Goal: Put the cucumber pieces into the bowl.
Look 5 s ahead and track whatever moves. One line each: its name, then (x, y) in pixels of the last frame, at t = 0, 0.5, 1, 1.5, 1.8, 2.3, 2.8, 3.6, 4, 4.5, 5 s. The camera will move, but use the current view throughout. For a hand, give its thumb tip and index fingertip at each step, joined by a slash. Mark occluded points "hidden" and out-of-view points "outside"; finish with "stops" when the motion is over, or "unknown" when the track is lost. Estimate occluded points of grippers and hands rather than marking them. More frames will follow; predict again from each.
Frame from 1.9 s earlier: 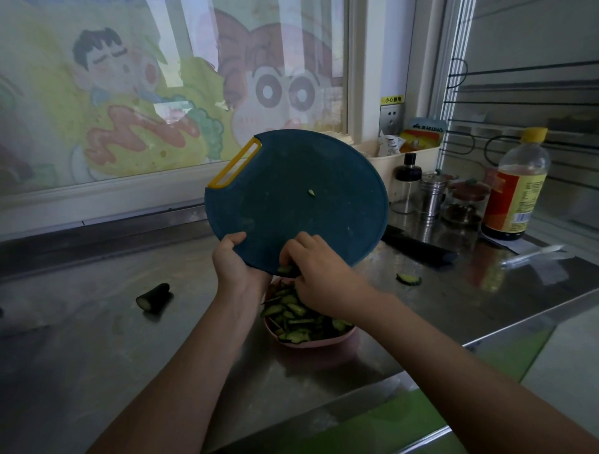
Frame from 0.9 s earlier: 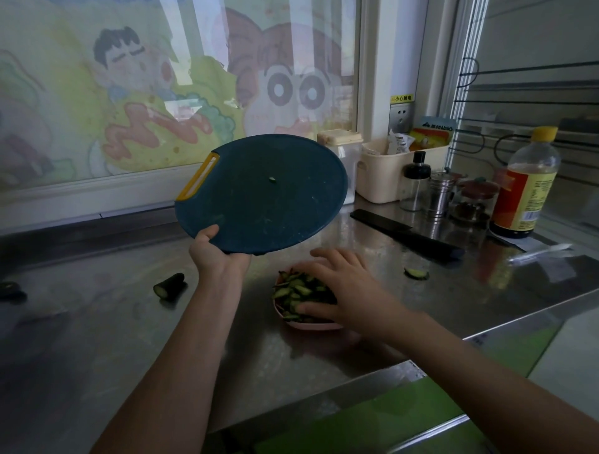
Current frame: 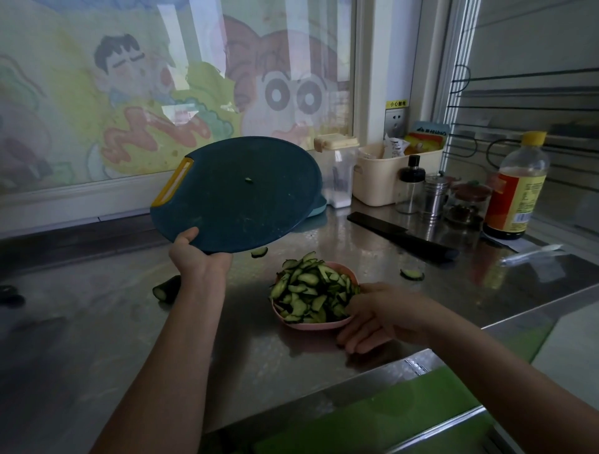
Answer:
round teal cutting board: (238, 195) (220, 194) (185, 194) (154, 194) (152, 193) (164, 197) (241, 202) (240, 224) (208, 230) (119, 252) (87, 253)
pink bowl of cucumber slices: (314, 296) (302, 264) (285, 220) (244, 216) stops
black kitchen knife: (401, 237) (401, 237) (401, 237) (401, 237) (401, 237) (401, 237) (401, 237) (450, 259) (382, 279) (310, 250) (301, 244)
stray cucumber slice: (412, 274) (412, 274) (412, 274) (412, 274) (412, 274) (412, 274) (412, 274) (412, 274) (367, 285) (296, 295) (296, 295)
left hand: (205, 227)/(193, 214) (190, 226)/(178, 217) (160, 227)/(144, 221) (127, 228)/(114, 223) (125, 227)/(112, 221) (134, 222)/(122, 218) (189, 221)/(183, 217) (188, 236)/(178, 232) (160, 245)/(146, 242) (77, 269)/(61, 264) (45, 271)/(29, 267)
right hand: (349, 316)/(336, 313) (337, 288)/(325, 261) (317, 238)/(307, 222) (260, 222)/(257, 225) (261, 217)/(259, 219) (275, 217)/(273, 220) (392, 229)/(407, 223) (468, 280)/(479, 268) (402, 312)/(402, 289) (331, 284)/(336, 266) (326, 263)/(324, 249)

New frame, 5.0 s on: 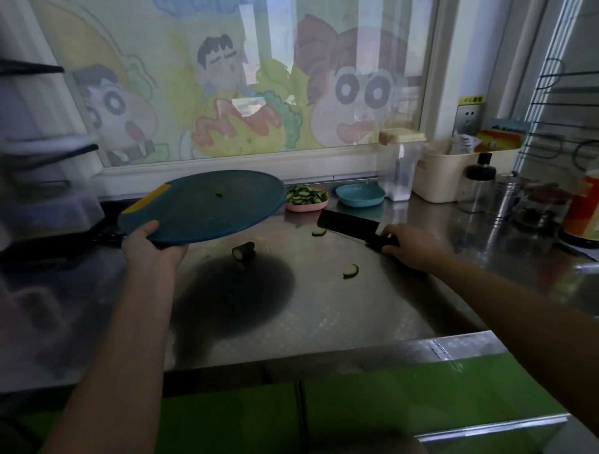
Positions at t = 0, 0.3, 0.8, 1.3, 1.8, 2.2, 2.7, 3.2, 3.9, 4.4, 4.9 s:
round teal cutting board: (204, 207) (194, 201) (194, 196) (236, 206) (290, 204) (425, 224) (486, 247) (521, 335) stops
black kitchen knife: (358, 229) (309, 230) (278, 256) (332, 228) (415, 243) (555, 190) (484, 207) (378, 227) outside outside outside
cucumber end stub: (243, 251) (243, 251) (257, 273) (257, 294) stops
stray cucumber slice: (319, 232) (319, 232) (298, 264) (312, 264) stops
left hand: (168, 220)/(155, 217) (156, 217)/(144, 216) (153, 213)/(140, 213) (191, 220)/(179, 217) (247, 212)/(236, 206) (366, 223)/(361, 212) (409, 237)/(406, 236) (352, 279)/(365, 287) outside unknown
right hand: (383, 247)/(382, 234) (344, 240)/(336, 230) (329, 249)/(310, 241) (372, 244)/(361, 233) (446, 268)/(441, 259) (582, 222)/(576, 227) (524, 238)/(528, 239) (408, 264)/(417, 269) outside outside outside

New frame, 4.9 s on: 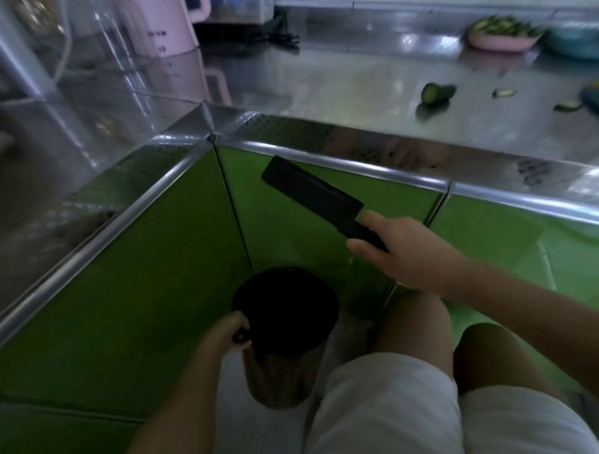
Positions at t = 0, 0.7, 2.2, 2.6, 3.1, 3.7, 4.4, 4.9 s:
black kitchen knife: (324, 201) outside (477, 85) (472, 93) (476, 98) (450, 175) (363, 232) (324, 246)
brown trash bin with black liner: (285, 332) (321, 297) (354, 284) (370, 291) (389, 298) (390, 289) (318, 333) (318, 339)
cucumber end stub: (437, 94) (437, 94) (437, 94) (460, 115) (453, 124) hidden hidden hidden
stray cucumber slice: (567, 107) (567, 107) hidden (413, 105) (413, 104) hidden hidden hidden
stray cucumber slice: (504, 93) (504, 93) hidden (426, 107) (424, 110) hidden hidden hidden
left hand: (246, 332)/(247, 324) (250, 250)/(253, 246) (274, 236)/(282, 235) (288, 244)/(298, 243) (308, 245)/(315, 247) (302, 232)/(313, 236) (269, 328)/(275, 318) unknown
right hand: (347, 240)/(352, 230) outside (512, 106)/(514, 97) (518, 113)/(515, 107) (506, 125)/(512, 118) (507, 205)/(500, 179) (396, 244)/(395, 241) (342, 259)/(368, 265)

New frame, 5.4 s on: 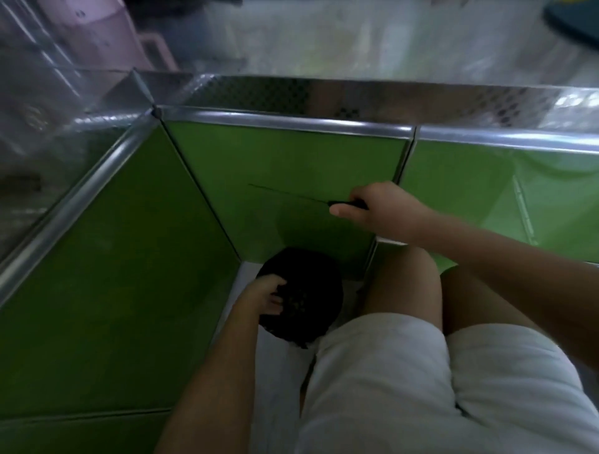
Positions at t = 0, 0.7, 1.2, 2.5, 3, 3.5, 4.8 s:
round teal cutting board: (575, 21) (575, 21) (587, 67) (256, 163) (256, 271) (246, 299) (226, 298)
black kitchen knife: (307, 198) outside outside (401, 68) (311, 255) (263, 307) (322, 279)
left hand: (292, 284)/(285, 291) outside outside (93, 221)/(147, 163) (168, 311)/(182, 295) (203, 325)/(209, 313) (174, 301)/(177, 287)
right hand: (329, 208)/(358, 219) outside outside (434, 125)/(444, 155) (353, 256)/(375, 270) (291, 316)/(317, 324) (336, 277)/(362, 303)

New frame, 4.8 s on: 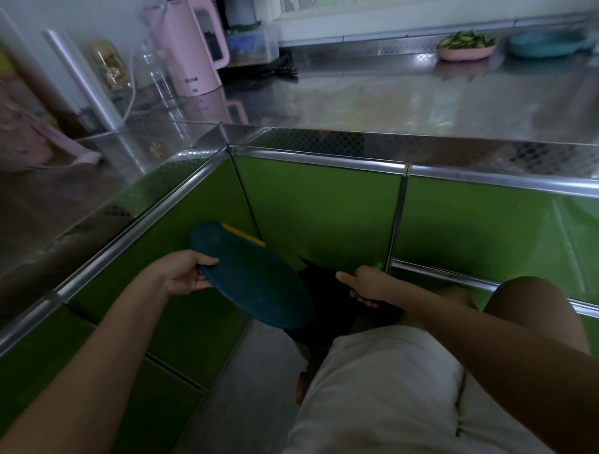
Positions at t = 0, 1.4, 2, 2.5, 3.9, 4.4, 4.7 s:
round teal cutting board: (252, 274) (374, 91) (497, 79) (499, 88) stops
black kitchen knife: (325, 273) (479, 33) (587, 30) (480, 77) (360, 219) (433, 115) (555, 58)
left hand: (218, 266)/(221, 260) (282, 73)/(294, 79) (423, 88)/(416, 88) (366, 100)/(366, 73) (302, 261)/(304, 249) (354, 143)/(356, 128) (460, 101)/(453, 86)
right hand: (336, 273)/(354, 297) (494, 60)/(537, 90) (598, 50)/outside (501, 94)/(545, 109) (377, 225)/(395, 210) (468, 134)/(499, 154) (578, 95)/(595, 103)

